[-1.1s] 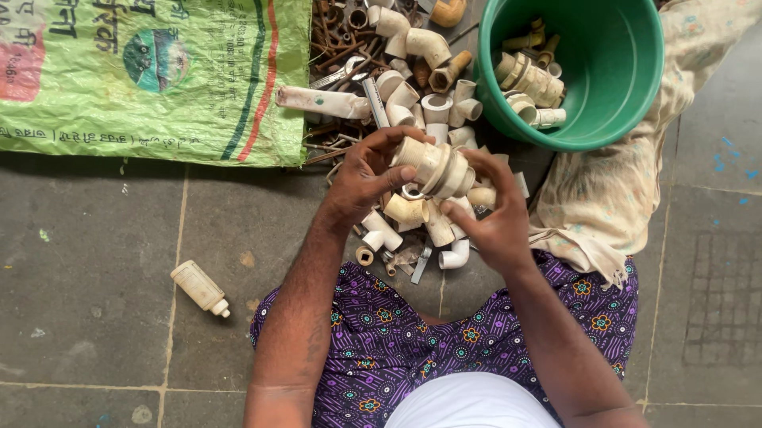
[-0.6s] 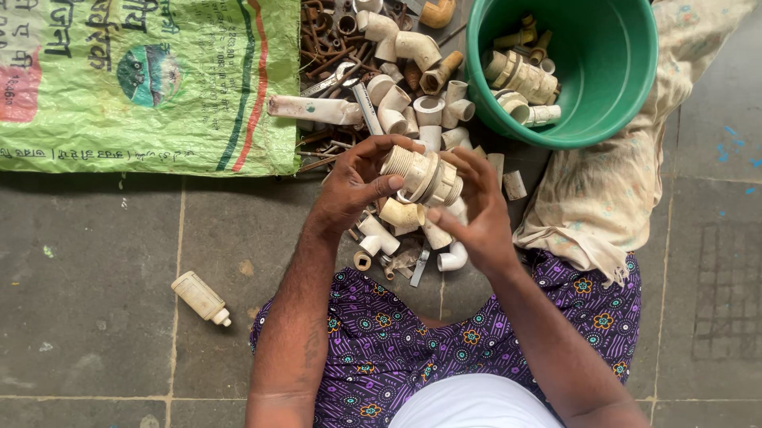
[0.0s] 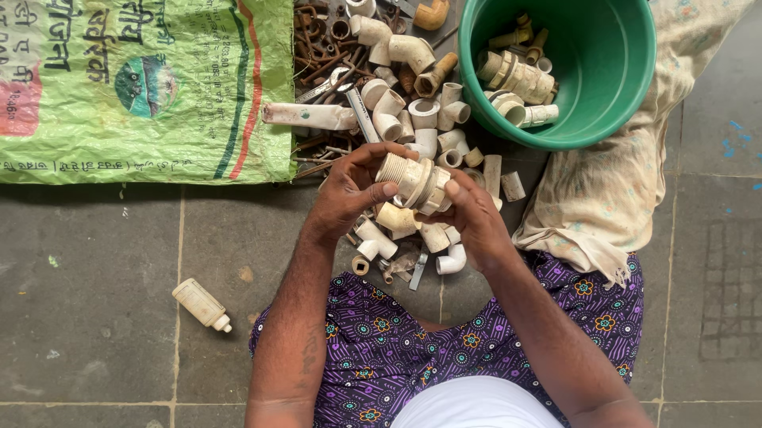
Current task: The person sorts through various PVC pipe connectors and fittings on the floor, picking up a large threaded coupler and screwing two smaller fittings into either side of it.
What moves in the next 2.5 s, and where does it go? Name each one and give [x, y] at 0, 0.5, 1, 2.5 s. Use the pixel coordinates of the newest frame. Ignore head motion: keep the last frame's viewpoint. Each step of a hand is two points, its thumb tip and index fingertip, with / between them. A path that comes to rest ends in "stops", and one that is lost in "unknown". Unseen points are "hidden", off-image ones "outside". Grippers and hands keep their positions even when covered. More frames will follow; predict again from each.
left hand: [397, 189]/[406, 151] [393, 185]/[404, 147] [394, 183]/[404, 145] [390, 174]/[395, 141]
right hand: [448, 184]/[426, 166] [427, 214]/[449, 163] [425, 230]/[451, 189] [451, 189]/[456, 156]

